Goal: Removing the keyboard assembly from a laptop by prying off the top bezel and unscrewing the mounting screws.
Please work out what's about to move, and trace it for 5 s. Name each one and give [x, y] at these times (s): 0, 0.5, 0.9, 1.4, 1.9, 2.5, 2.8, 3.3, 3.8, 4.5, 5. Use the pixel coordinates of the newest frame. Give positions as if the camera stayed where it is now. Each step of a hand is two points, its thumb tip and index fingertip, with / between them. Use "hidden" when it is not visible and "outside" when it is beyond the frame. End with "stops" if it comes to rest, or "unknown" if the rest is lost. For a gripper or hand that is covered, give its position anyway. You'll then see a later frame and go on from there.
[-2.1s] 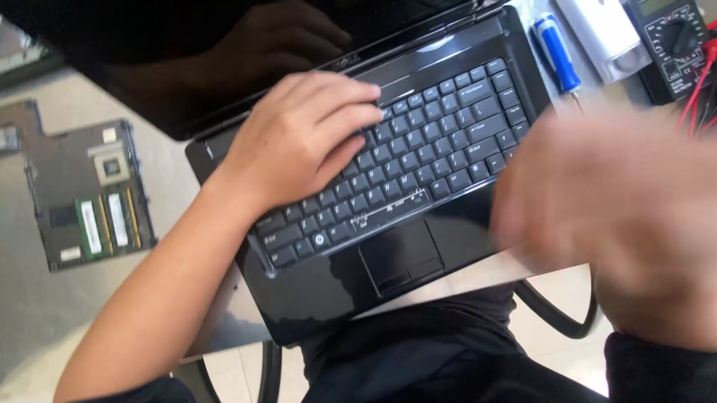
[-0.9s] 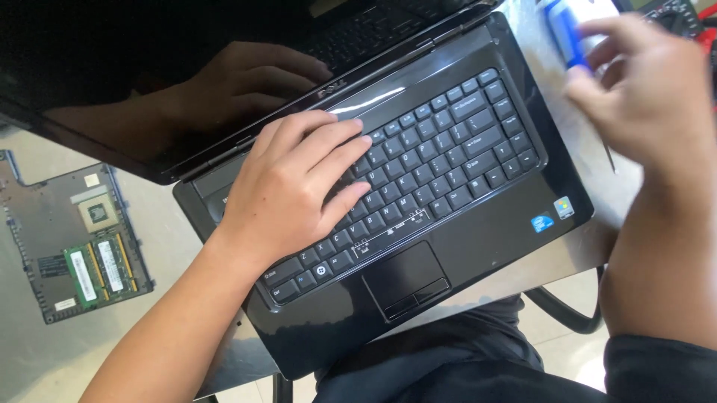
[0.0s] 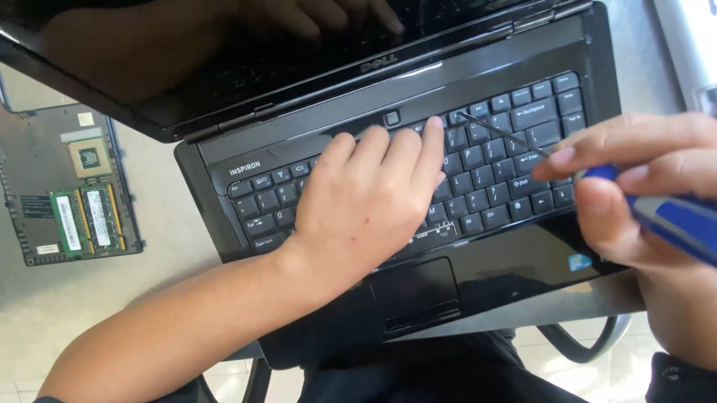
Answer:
blue-handled screwdriver: [599, 179] [508, 233] [490, 243] [514, 253] outside [611, 214] [595, 218] [641, 244] [668, 144] [659, 201] hidden
long black bezel strip: [390, 107] [390, 107] [390, 107] [390, 107] [390, 107] [390, 107] [390, 107] [390, 107] [390, 107] [392, 93] [389, 92]
left hand: [436, 164]/[432, 126] [436, 158]/[432, 126] [439, 169]/[431, 125] [399, 99]/[423, 107] [442, 154]/[460, 123] [447, 187]/[468, 128] [450, 187]/[471, 126] [450, 188]/[470, 126] [449, 187]/[467, 130] [443, 191]/[463, 133] [446, 181]/[464, 122]
right hand: [577, 190]/[619, 193] [485, 243]/[525, 247] [468, 236]/[479, 261] [487, 242]/[504, 274] outside [564, 209]/[580, 214] [557, 209]/[569, 224] [589, 228]/[615, 236] [660, 164]/[644, 148] [551, 97]/[611, 24] [597, 71]/outside

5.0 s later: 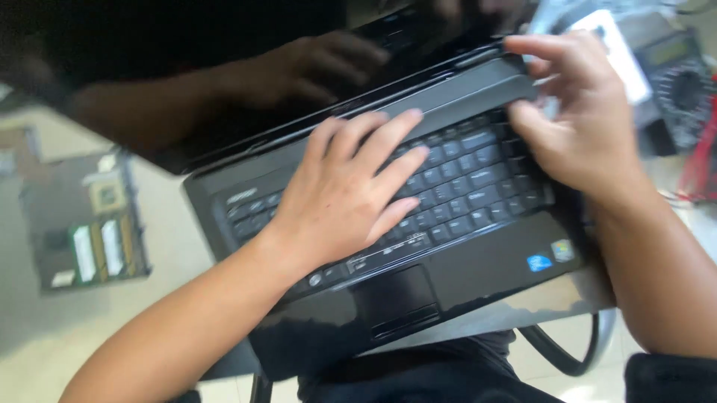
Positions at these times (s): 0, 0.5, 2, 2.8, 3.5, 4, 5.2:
black Dell laptop: [375, 174] [375, 174] [339, 188] [356, 176] [369, 170] [371, 164] [354, 180]
long black bezel strip: [361, 129] [348, 147] [275, 180] [286, 171] [289, 167] [291, 161] [264, 175]
left hand: [415, 197]/[421, 147] [268, 209]/[241, 165] [100, 150]/[157, 148] [115, 123]/[148, 152] [120, 118]/[163, 103] [146, 125]/[145, 85] [186, 212]/[192, 187]

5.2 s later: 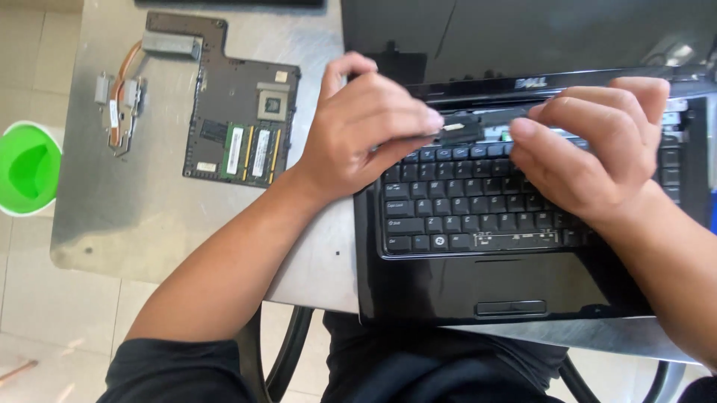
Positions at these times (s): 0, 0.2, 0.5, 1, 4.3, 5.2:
long black bezel strip: [538, 121] [582, 85] [620, 83] [629, 84] [117, 129] [98, 123]
left hand: [427, 136]/[437, 117] [432, 136]/[442, 131] [437, 149]/[440, 163] [461, 170]/[459, 192] [156, 99]/[142, 41] unknown
right hand: [530, 129]/[516, 118] [551, 112]/[536, 108] [570, 109]/[536, 96] [564, 149]/[554, 106] [521, 84]/[512, 65] [555, 60]/[555, 35]

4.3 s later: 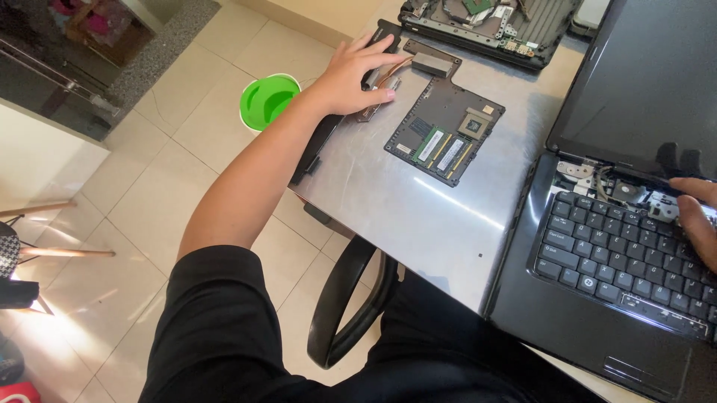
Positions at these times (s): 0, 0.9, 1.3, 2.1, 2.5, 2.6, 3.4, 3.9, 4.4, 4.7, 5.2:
black Dell laptop: [667, 235] [667, 235] [686, 238] [702, 236] outside outside [679, 232] outside [704, 238] [702, 239] [693, 229]
right hand: [684, 198]/[676, 181] outside outside unknown

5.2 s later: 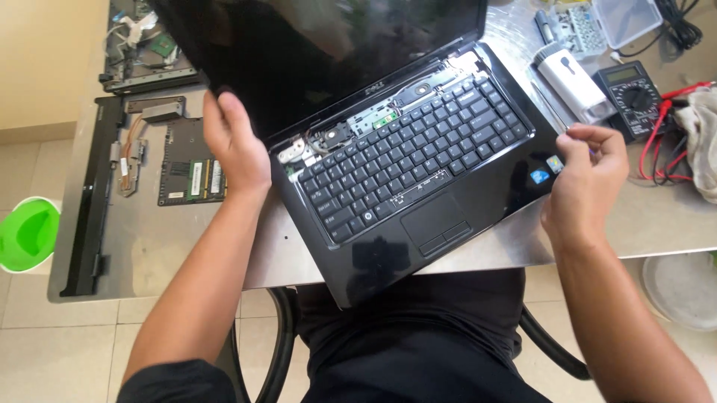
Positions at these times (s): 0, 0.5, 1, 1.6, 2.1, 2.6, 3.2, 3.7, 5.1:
black Dell laptop: [392, 132] [367, 132] [359, 136] [380, 141] [405, 137] [415, 129] [455, 124] [418, 111] [358, 229]
green-handled screwdriver: hidden hidden hidden [302, 70] [302, 70] [302, 70] [290, 64] [245, 21] [599, 29]
left hand: [225, 101]/[235, 83] [255, 230]/[260, 217] [288, 241]/[290, 235] [326, 230]/[305, 202] [330, 236]/[302, 214] [266, 113]/[287, 102] [309, 75]/[306, 71] [269, 31]/[263, 8] [172, 227]/[148, 76]
right hand: [566, 138]/[576, 128] [497, 17]/[500, 17] [456, 15]/[456, 11] [440, 28]/[442, 28] [450, 28]/[448, 24] [439, 27]/[442, 26] [439, 22]/[435, 12] [409, 38]/[407, 23] outside/[574, 13]

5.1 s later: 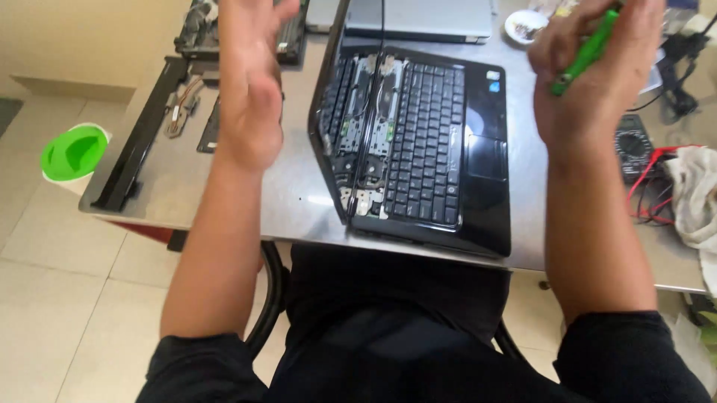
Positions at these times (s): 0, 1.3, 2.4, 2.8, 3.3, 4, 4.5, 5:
black Dell laptop: [401, 140] [389, 141] [443, 129] [438, 126] [441, 134] [448, 135] stops
green-handled screwdriver: [592, 47] [539, 185] [456, 248] [462, 231] [424, 117] [411, 118] [437, 99] [442, 94]
left hand: [288, 95]/[297, 2] [317, 190]/[316, 178] [338, 54]/[341, 81] [335, 51]/[353, 63] [334, 67]/[332, 60] [338, 73]/[333, 56] [386, 107]/[383, 101] [404, 143]/[397, 135]
right hand: [626, 9]/[577, 37] [491, 191]/[524, 195] [430, 248]/[444, 257] [442, 235]/[449, 243] [418, 134]/[415, 117] [411, 122]/[414, 112] [433, 91]/[439, 100] [442, 85]/[447, 97]

